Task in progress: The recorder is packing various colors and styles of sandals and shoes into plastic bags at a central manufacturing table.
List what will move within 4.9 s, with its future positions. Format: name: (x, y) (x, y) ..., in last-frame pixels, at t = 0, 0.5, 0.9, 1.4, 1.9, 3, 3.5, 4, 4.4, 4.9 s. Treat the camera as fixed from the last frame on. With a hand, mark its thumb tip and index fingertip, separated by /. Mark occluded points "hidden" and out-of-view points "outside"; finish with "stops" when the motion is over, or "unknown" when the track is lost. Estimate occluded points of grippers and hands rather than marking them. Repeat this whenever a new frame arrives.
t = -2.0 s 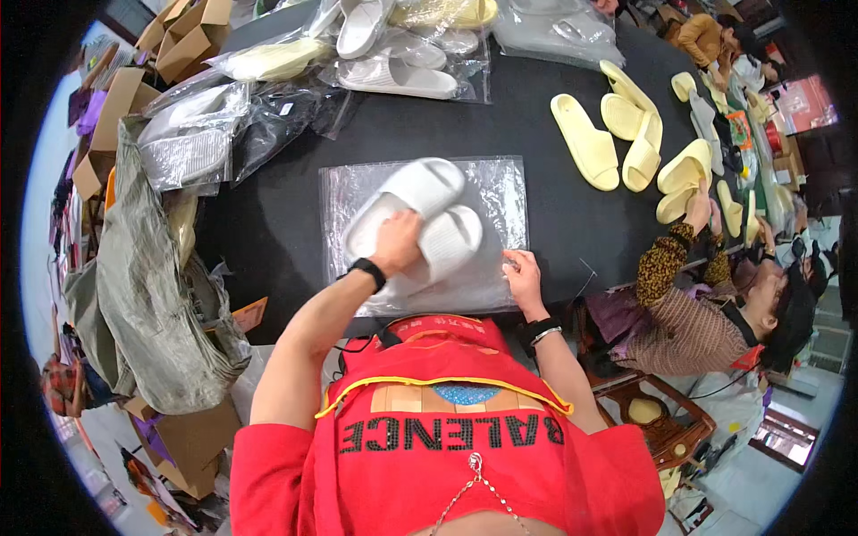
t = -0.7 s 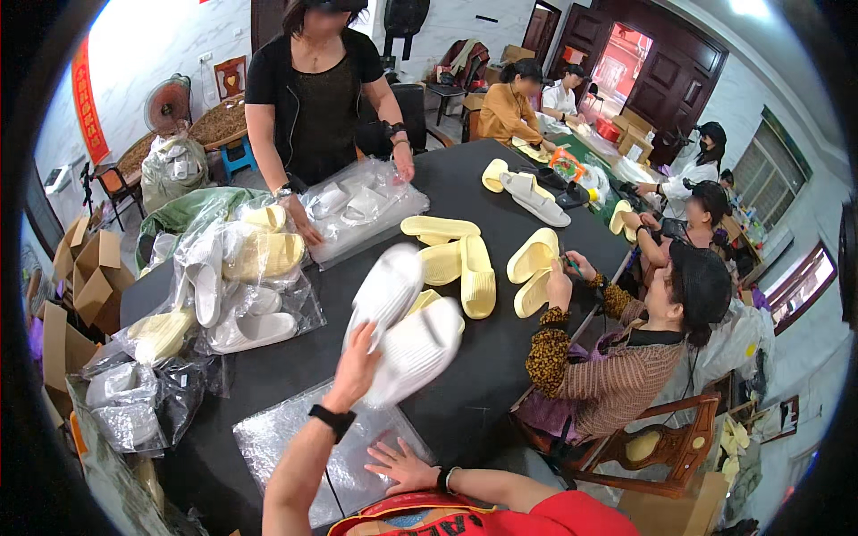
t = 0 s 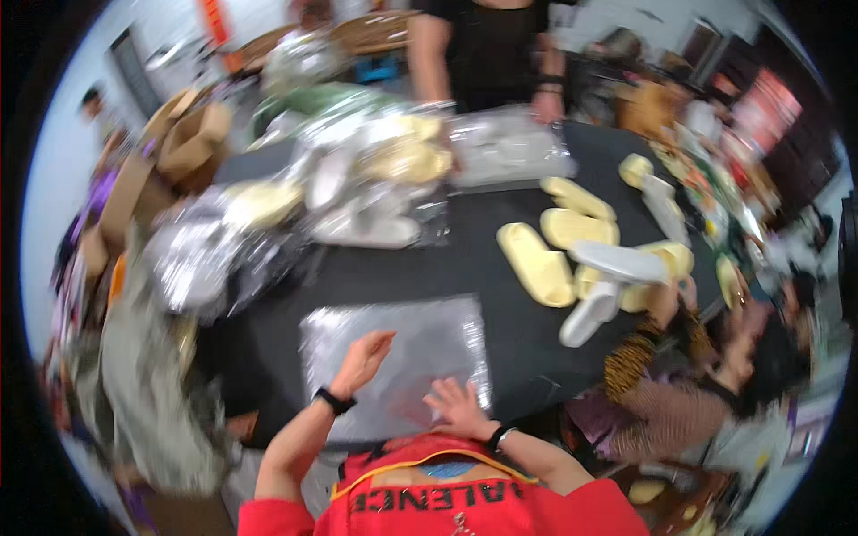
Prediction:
pair of white slippers: (188, 261) (188, 261) (194, 251) (172, 266) (328, 338) (360, 356) (376, 350) (352, 357) (371, 354) (362, 359)
clear plastic bag: (188, 265) (188, 265) (197, 251) (178, 273) (331, 337) (362, 358) (379, 355) (345, 359) (371, 360) (364, 368)
left hand: (388, 347)/(393, 335) (227, 329)/(232, 326) (218, 275)/(225, 281) (174, 291)/(181, 293) (358, 415)/(358, 407) (321, 400)/(331, 391) (388, 364)/(389, 337) (377, 356)/(389, 337) (385, 355)/(397, 339) (385, 356)/(398, 339)
right hand: (436, 430)/(430, 397) (447, 421)/(444, 391) (449, 421)/(444, 393) (448, 420)/(445, 392) (445, 418)/(440, 391) outside (654, 534)/(645, 520) (652, 359)/(650, 348) (590, 279)/(579, 265) (633, 269)/(629, 257)

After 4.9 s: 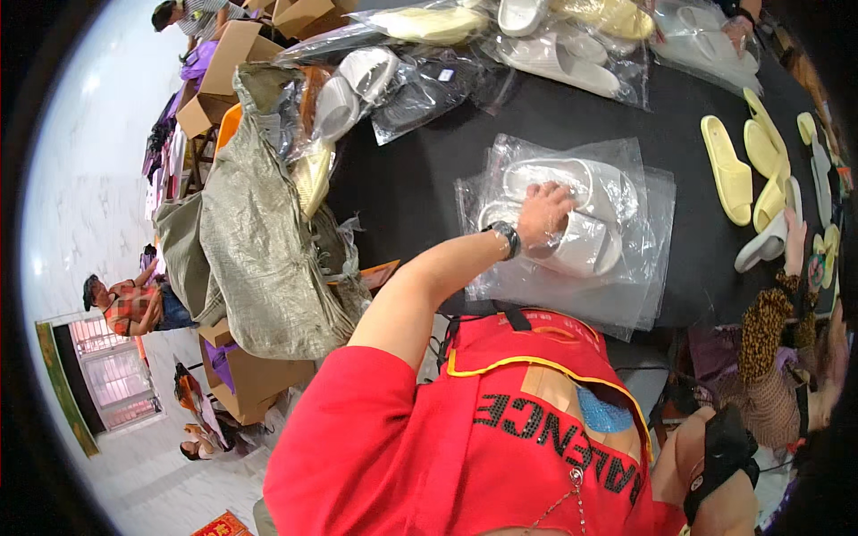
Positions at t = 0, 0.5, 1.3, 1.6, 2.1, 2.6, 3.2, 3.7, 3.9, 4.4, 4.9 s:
pair of white slippers: (556, 214) (566, 209) (560, 208) (564, 209) (571, 210) (568, 211) (570, 203) (566, 198) (569, 202) (574, 216) (561, 208)
clear plastic bag: (556, 225) (564, 222) (559, 218) (563, 218) (570, 219) (567, 217) (581, 216) (577, 212) (577, 215) (581, 220) (581, 221)
left hand: (572, 218)/(591, 203) (560, 216)/(577, 201) (561, 213)/(579, 200) (577, 214)/(595, 202) (569, 214)/(587, 200) (567, 215)/(585, 202) (557, 208)/(574, 197) (553, 207)/(568, 196) (560, 210)/(580, 198) (569, 229)/(582, 209) (556, 214)/(562, 206)
right hand: (811, 243)/(812, 227) (806, 205)/(803, 192) (765, 179)/(763, 159) (750, 226)/(759, 191) (612, 435)/(641, 484) unknown

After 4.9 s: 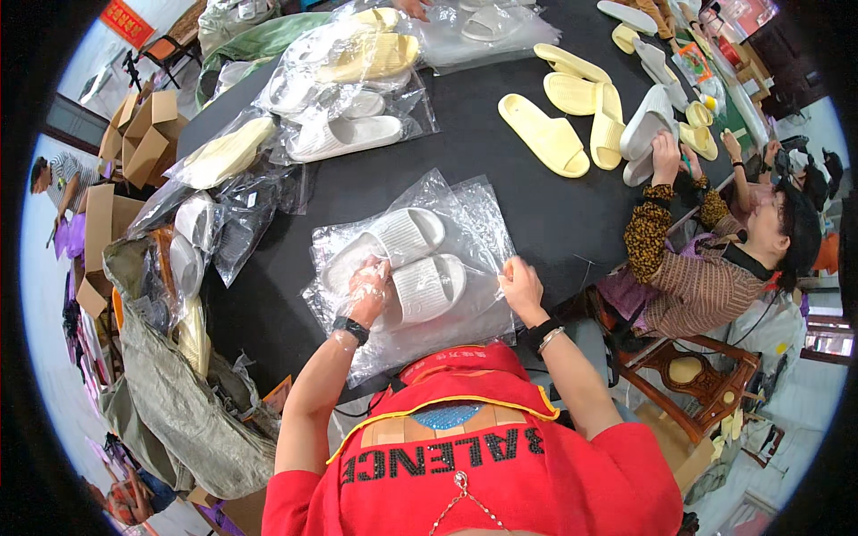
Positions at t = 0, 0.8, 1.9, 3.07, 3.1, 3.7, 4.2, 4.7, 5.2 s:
pair of white slippers: (395, 265) (269, 303) (341, 230) (586, 120) stops
clear plastic bag: (409, 272) (418, 271) (427, 271) (439, 262) (428, 266) (422, 260) (413, 278) (421, 271) (421, 272)
stack of clear plastic bags: (418, 276) (418, 276) (418, 276) (434, 266) (424, 269) (421, 263) (414, 282) (421, 275) (421, 276)
left hand: (386, 279)/(386, 269) (260, 316)/(256, 302) (334, 247)/(336, 237) (370, 284)/(359, 263) (355, 287)/(339, 269) (344, 310)/(323, 291) (343, 327)/(326, 310) (345, 319)/(324, 298) (336, 309)/(314, 300)
right hand: (497, 272)/(507, 266) (457, 300)/(468, 252) (475, 310)/(481, 271) (506, 253)/(509, 238) (499, 262)/(503, 245) (506, 271)/(510, 260) (508, 280)/(512, 277) (514, 275)/(523, 254) (511, 274)/(525, 246)

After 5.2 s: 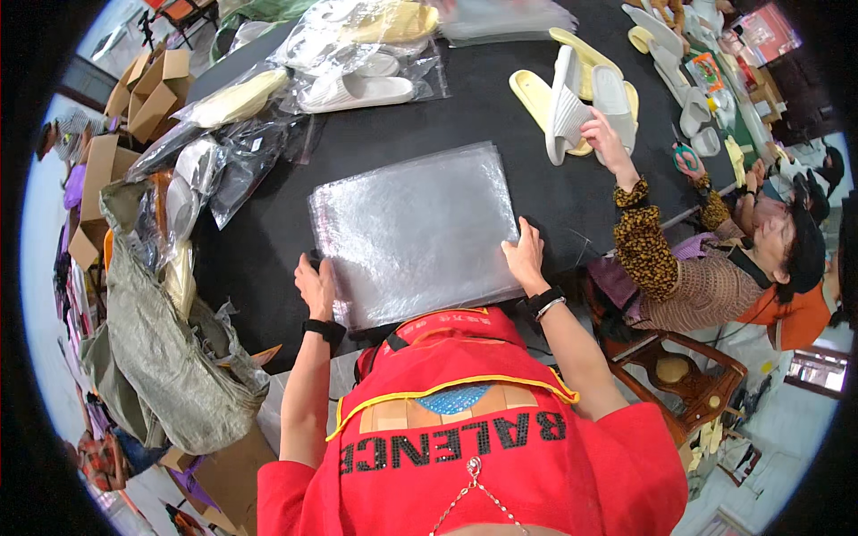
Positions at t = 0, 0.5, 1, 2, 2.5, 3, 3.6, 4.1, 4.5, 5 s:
pair of yellow slippers: (180, 279) (180, 279) (180, 279) (327, 204) (401, 225) (413, 225) (428, 214) (371, 234) (266, 243) (396, 250)
clear plastic bag: (180, 279) (180, 279) (180, 279) (335, 205) (394, 229) (411, 227) (423, 218) (413, 236) (423, 236) (416, 233)
left hand: (327, 263)/(305, 254) (329, 268)/(313, 251) (194, 261)/(203, 266) (357, 267)/(345, 242) (320, 249)/(318, 243) (341, 267)/(347, 267) (415, 231)/(418, 201) (366, 247)/(368, 235) (255, 249)/(253, 239) (389, 260)/(394, 250)
right hand: (506, 244)/(522, 218) (488, 247)/(503, 212) unknown

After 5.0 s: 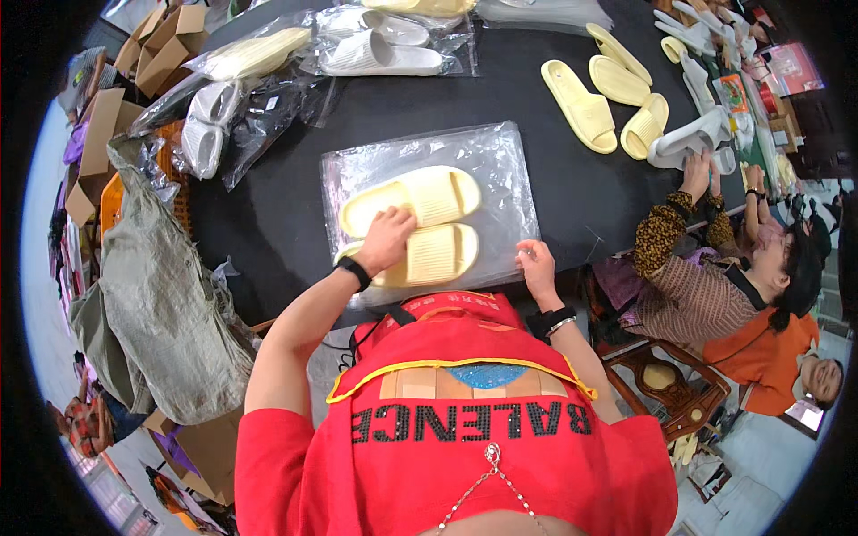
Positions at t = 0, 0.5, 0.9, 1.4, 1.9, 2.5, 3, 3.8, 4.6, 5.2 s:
pair of yellow slippers: (409, 225) (481, 205) (438, 134) (346, 198) (436, 187) (686, 69) (618, 92) stops
pair of white slippers: (209, 126) (209, 126) (209, 126) (209, 126) (209, 126) (209, 126) (209, 126) (213, 130) (345, 215) (343, 210)
clear plastic bag: (209, 129) (209, 129) (209, 129) (209, 129) (209, 129) (209, 129) (209, 129) (215, 132) (350, 215) (343, 215)
left hand: (401, 234)/(408, 224) (467, 208)/(472, 197) (423, 147)/(426, 136) (338, 214)/(337, 205) (410, 212)/(417, 201) (386, 213)/(391, 190) (348, 231)/(346, 214) (226, 167)/(222, 167) (289, 279)/(292, 273) (295, 235)/(304, 244)
right hand: (521, 253)/(522, 243) (485, 270)/(485, 250) (474, 276)/(471, 251) (480, 277)/(475, 252) (492, 242)/(510, 191) (615, 122)/(637, 120) (498, 227)/(520, 190) (524, 239)/(546, 208) (476, 208)/(487, 187) (453, 187)/(453, 183)

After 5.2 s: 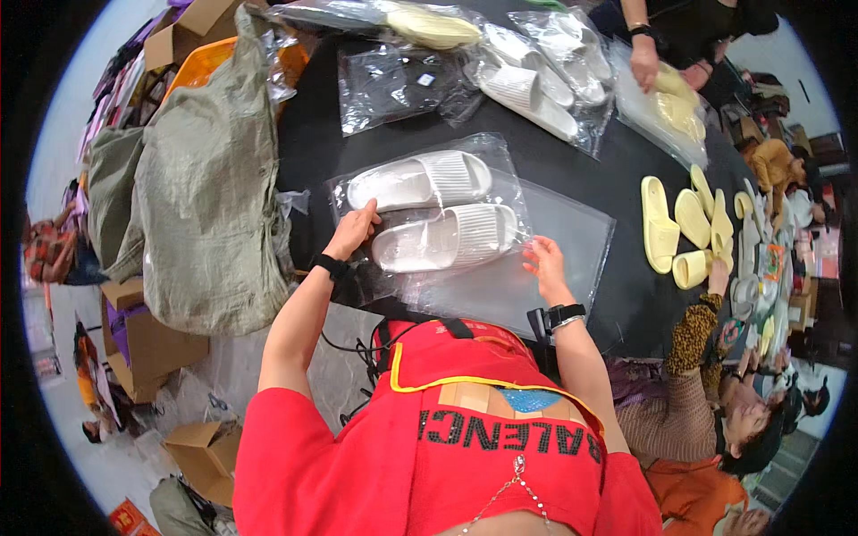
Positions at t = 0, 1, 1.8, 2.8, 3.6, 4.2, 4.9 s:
pair of white slippers: (432, 210) (440, 213) (471, 251) (545, 257) (494, 255) (486, 235) (494, 253)
clear plastic bag: (429, 214) (437, 214) (516, 263) (507, 248) (498, 240) (504, 240) (514, 238)
left hand: (377, 207)/(376, 220) (388, 226)/(404, 200) (457, 260)/(468, 246) (540, 258)/(545, 251) (470, 260)/(482, 254) (458, 240)/(474, 231) (462, 259)/(470, 254)
right hand: (535, 241)/(533, 237) (539, 248)/(533, 249) (564, 332)/(564, 334) (562, 309)/(571, 309) (564, 320)/(571, 307) (559, 313)/(566, 298) (555, 305)/(577, 286)

